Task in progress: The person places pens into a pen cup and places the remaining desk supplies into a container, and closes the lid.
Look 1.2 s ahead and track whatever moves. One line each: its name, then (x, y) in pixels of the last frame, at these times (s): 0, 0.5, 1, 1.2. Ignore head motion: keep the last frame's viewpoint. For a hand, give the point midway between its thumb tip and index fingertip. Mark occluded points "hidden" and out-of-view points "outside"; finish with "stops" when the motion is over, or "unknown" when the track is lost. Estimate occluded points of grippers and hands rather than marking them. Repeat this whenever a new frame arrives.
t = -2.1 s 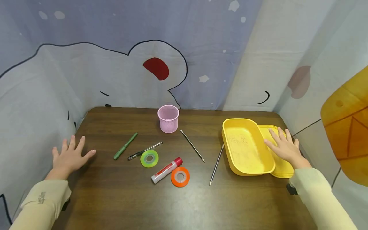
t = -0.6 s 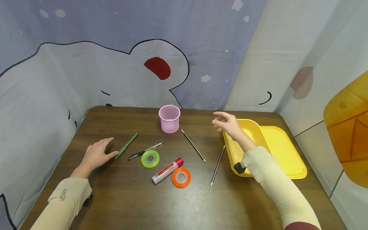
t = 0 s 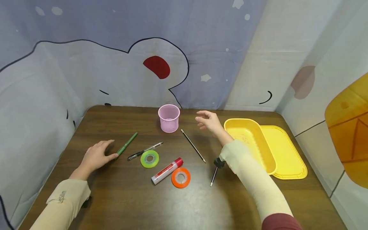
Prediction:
right hand: (194, 116) (184, 117) (178, 113) (176, 113)

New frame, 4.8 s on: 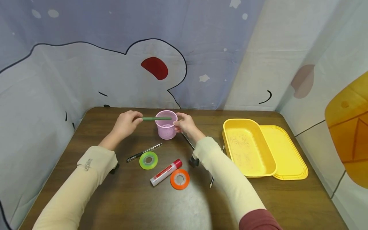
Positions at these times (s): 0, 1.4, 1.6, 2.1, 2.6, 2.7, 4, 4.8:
green pen: (155, 119) (163, 123) stops
left hand: (141, 118) (153, 118) (152, 119) (145, 125) (138, 133) (137, 135) (131, 157) (129, 157)

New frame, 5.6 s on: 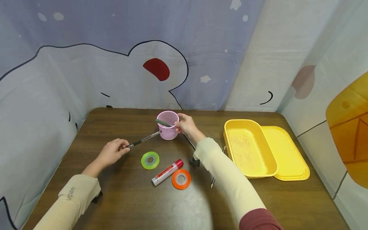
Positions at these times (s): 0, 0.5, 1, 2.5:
black and clear pen: (143, 140) (142, 126) (144, 119) (157, 117)
left hand: (128, 148) (127, 134) (128, 126) (144, 116)

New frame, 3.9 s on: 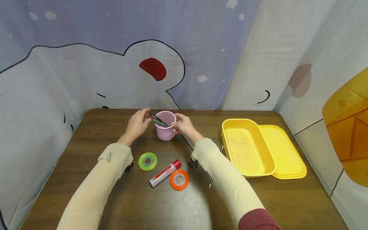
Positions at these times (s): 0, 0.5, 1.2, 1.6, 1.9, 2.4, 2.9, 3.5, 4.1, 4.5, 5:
left hand: (149, 114) (151, 120) (156, 126) (157, 124) stops
right hand: (171, 119) (171, 119) (171, 120) (171, 122) (175, 124) (182, 134) (185, 142) (181, 141) (179, 143) (185, 143) (188, 136)

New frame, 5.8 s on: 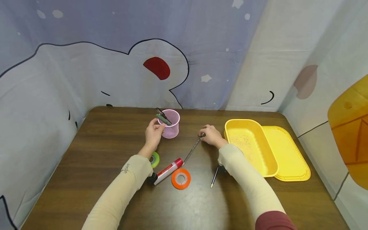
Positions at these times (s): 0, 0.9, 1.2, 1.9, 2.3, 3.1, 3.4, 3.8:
black and silver striped pencil: (193, 150) (194, 151) (194, 151) (194, 155) (193, 157) (192, 147) (191, 134) (190, 120)
right hand: (198, 138) (206, 139) (206, 140) (206, 147) (206, 150) (207, 140) (208, 131) (207, 118)

